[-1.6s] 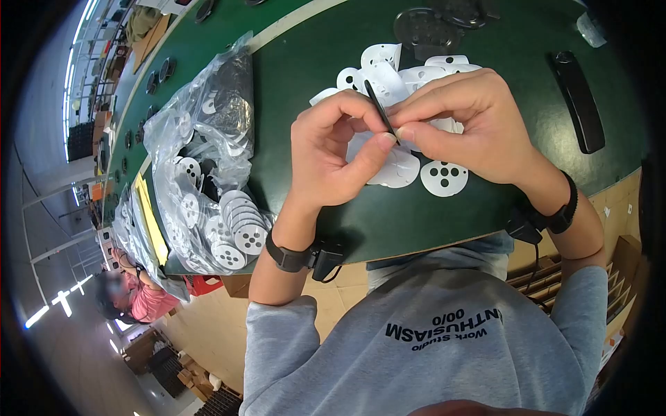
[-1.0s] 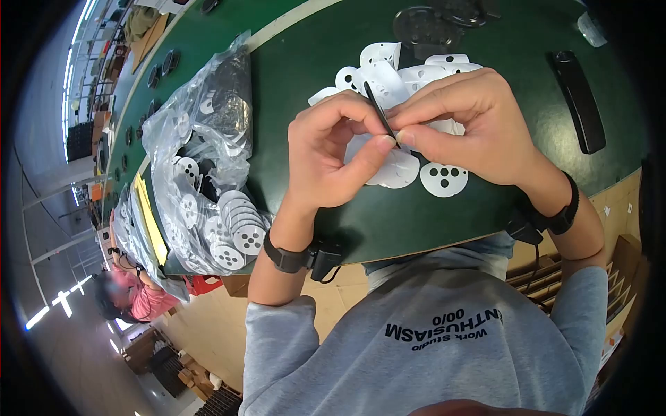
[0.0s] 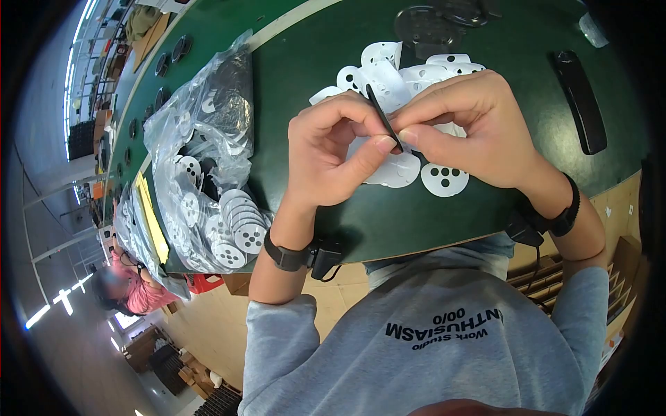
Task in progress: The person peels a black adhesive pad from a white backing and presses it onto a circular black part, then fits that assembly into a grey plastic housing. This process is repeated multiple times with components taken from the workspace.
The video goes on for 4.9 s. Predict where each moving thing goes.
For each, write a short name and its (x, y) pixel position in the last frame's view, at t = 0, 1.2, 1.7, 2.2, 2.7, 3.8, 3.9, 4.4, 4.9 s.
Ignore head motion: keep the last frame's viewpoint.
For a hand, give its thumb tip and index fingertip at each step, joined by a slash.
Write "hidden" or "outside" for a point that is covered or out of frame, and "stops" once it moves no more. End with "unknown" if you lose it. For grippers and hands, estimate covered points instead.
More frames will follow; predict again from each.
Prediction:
black round adhesive pad: (384, 118) (388, 124) (381, 122) (379, 119) (376, 79) (390, 78) stops
white perforated backing paper: hidden hidden hidden hidden (379, 77) (394, 76) stops
left hand: (390, 141)/(381, 131) (391, 143)/(384, 134) (387, 144)/(379, 134) (385, 147)/(377, 140) (386, 113)/(359, 63) (391, 119)/(393, 103) stops
right hand: (412, 136)/(401, 130) (414, 141)/(403, 135) (411, 144)/(397, 136) (410, 142)/(399, 130) (411, 107)/(405, 88) (420, 109)/(412, 95) (420, 110)/(413, 95) (418, 112)/(412, 96) (417, 114)/(411, 97)

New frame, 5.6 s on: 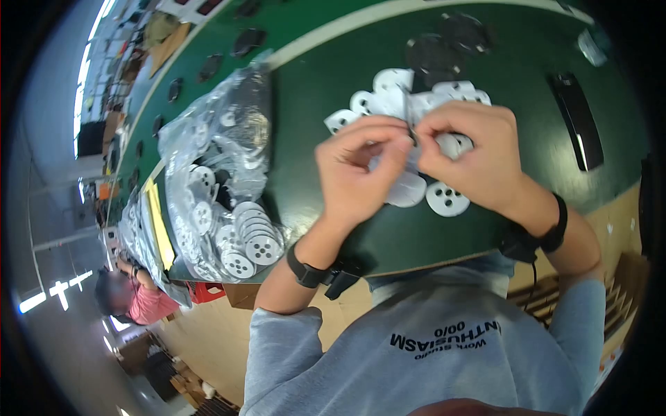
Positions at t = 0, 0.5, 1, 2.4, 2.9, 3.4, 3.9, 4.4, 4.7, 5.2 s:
black round adhesive pad: (407, 116) (328, 83) (417, 141) (455, 84) (406, 100) (398, 108) (398, 107) (405, 111) (404, 114) (397, 128)
white perforated backing paper: (411, 112) (440, 84) hidden hidden hidden hidden hidden hidden hidden hidden
grey translucent round housing: hidden hidden hidden (329, 60) (386, 106) (387, 118) (388, 115) (396, 114) (398, 116) (394, 128)
left hand: (407, 147)/(406, 135) (299, 106)/(306, 102) (384, 133)/(395, 138) (297, 68)/(302, 38) (405, 165)/(368, 99) (408, 173)/(380, 108) (406, 171)/(380, 107) (403, 171)/(386, 108) (399, 167)/(387, 108) (378, 136)/(368, 131)
right hand: (427, 140)/(431, 132) (461, 82)/(459, 82) (440, 168)/(438, 140) (484, 97)/(447, 59) (417, 145)/(413, 83) (413, 152)/(408, 91) (408, 153)/(404, 99) (406, 157)/(407, 107) (406, 155)/(407, 109) (419, 108)/(409, 98)

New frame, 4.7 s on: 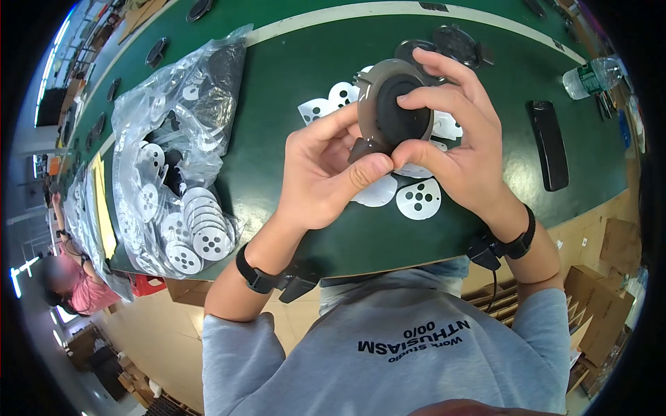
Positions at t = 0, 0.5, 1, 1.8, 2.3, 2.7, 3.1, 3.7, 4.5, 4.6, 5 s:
black round adhesive pad: (403, 110) (389, 124) outside hidden hidden hidden hidden hidden hidden hidden hidden
grey translucent round housing: (395, 110) (385, 122) outside hidden hidden hidden hidden hidden hidden hidden hidden
black round adhesive pad: hidden hidden hidden hidden (331, 92) (411, 87) (402, 91) (407, 97) (347, 68) (332, 61) (443, 107)
white perforated backing paper: hidden hidden hidden hidden (331, 91) (415, 85) (406, 89) (412, 95) (468, 77) (451, 92) hidden
left hand: (389, 164)/(383, 101) (368, 129)/(357, 121) outside/(311, 4) (171, 168)/(168, 156) (285, 84)/(296, 82) (391, 117)/(392, 105) (393, 131)/(393, 116) (401, 136)/(399, 123) (314, 76)/(335, 73) (297, 75)/(319, 70) (420, 106)/(450, 115)
right hand: (396, 152)/(408, 105) (416, 107)/(405, 95) (433, 99)/(438, 52) (409, 125)/(406, 85) (420, 152)/(419, 136) (427, 123)/(423, 106) (426, 127)/(422, 108) (429, 129)/(431, 119) (480, 81)/(476, 87) (469, 91)/(465, 96) (439, 137)/(465, 118)

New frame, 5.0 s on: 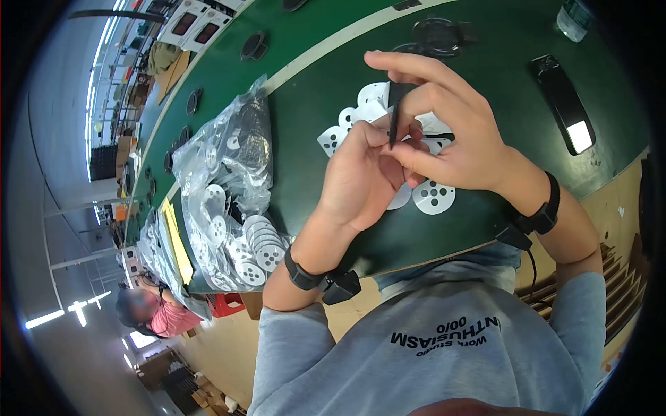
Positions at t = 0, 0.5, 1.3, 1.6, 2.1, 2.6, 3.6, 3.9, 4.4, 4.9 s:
black round adhesive pad: (395, 114) (403, 94) (418, 54) (405, 77) (370, 103) (366, 107) (368, 116) (369, 118) (383, 114) hidden
grey translucent round housing: (440, 36) (451, 32) (362, 23) (355, 75) (354, 112) (367, 117) (369, 120) (370, 118) (386, 112) hidden
left hand: (377, 121)/(411, 117) (465, 54)/(441, 14) (301, 11)/outside (325, 104)/(315, 77) (367, 152)/(338, 111) (383, 164)/(351, 120) (388, 170)/(354, 123) (379, 164)/(358, 125) (369, 122)/(362, 121) (232, 162)/(227, 164)
right hand: (402, 140)/(410, 119) outside (422, 90)/(416, 40) (409, 109)/(400, 54) (382, 135)/(371, 82) (379, 143)/(370, 103) (379, 152)/(367, 115) (380, 136)/(374, 83) (389, 101)/(380, 71) (398, 89)/(387, 56)

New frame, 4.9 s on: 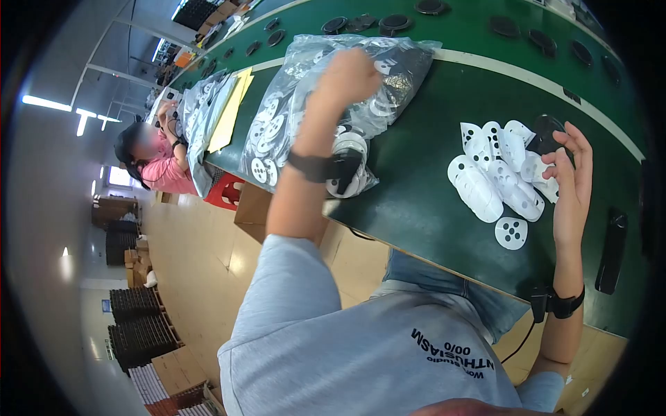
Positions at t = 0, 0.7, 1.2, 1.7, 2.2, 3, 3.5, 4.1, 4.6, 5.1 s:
black round adhesive pad: hidden (418, 72) (496, 113) (556, 138) (540, 139) (544, 142) (547, 150) (525, 113) (601, 149) (596, 137)
white perforated backing paper: hidden (420, 75) (497, 112) (559, 138) (543, 139) hidden hidden hidden hidden hidden
left hand: (380, 79)/(371, 77) (397, 61)/(387, 55) (470, 129)/(479, 130) (537, 137)/(542, 134) (527, 155)/(530, 148) (532, 165)/(535, 157) (534, 166)/(537, 158) (506, 106)/(519, 116) (548, 122)/(541, 126) (486, 29)/(470, 20)
right hand: (562, 150)/(565, 124) (535, 168)/(527, 170) (548, 165)/(532, 134) (565, 158)/(571, 152) (545, 165)/(546, 154) (544, 171)/(548, 167) (544, 172)/(551, 171) (554, 164)/(573, 157) (581, 160)/(599, 145) (579, 152)/(594, 144)

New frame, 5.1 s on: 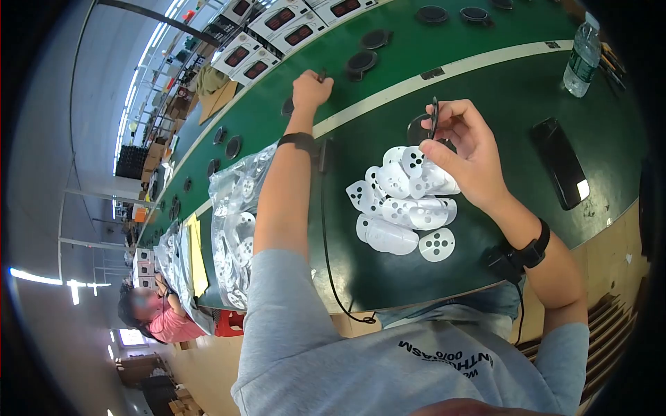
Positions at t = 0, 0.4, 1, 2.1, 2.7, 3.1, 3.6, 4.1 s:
black round adhesive pad: (434, 119) (408, 163) (384, 176) (388, 171) (388, 176) (390, 176) (392, 196) (328, 115)
grey translucent round housing: (322, 77) (355, 143) (376, 181) (379, 179) (383, 178) (388, 176) (390, 193) (329, 116)
left hand: (331, 82)/(317, 84) (357, 159)/(358, 143) (383, 216)/(377, 201) (388, 219)/(377, 204) (387, 218)/(380, 204) (381, 214)/(381, 198) (382, 202)/(386, 187) (313, 128)/(319, 124)
right hand: (424, 151)/(439, 125) (410, 195)/(410, 144) (396, 202)/(390, 170) (401, 196)/(396, 164) (397, 208)/(392, 172) (403, 188)/(397, 162) (402, 185)/(412, 190) (408, 173)/(407, 146)

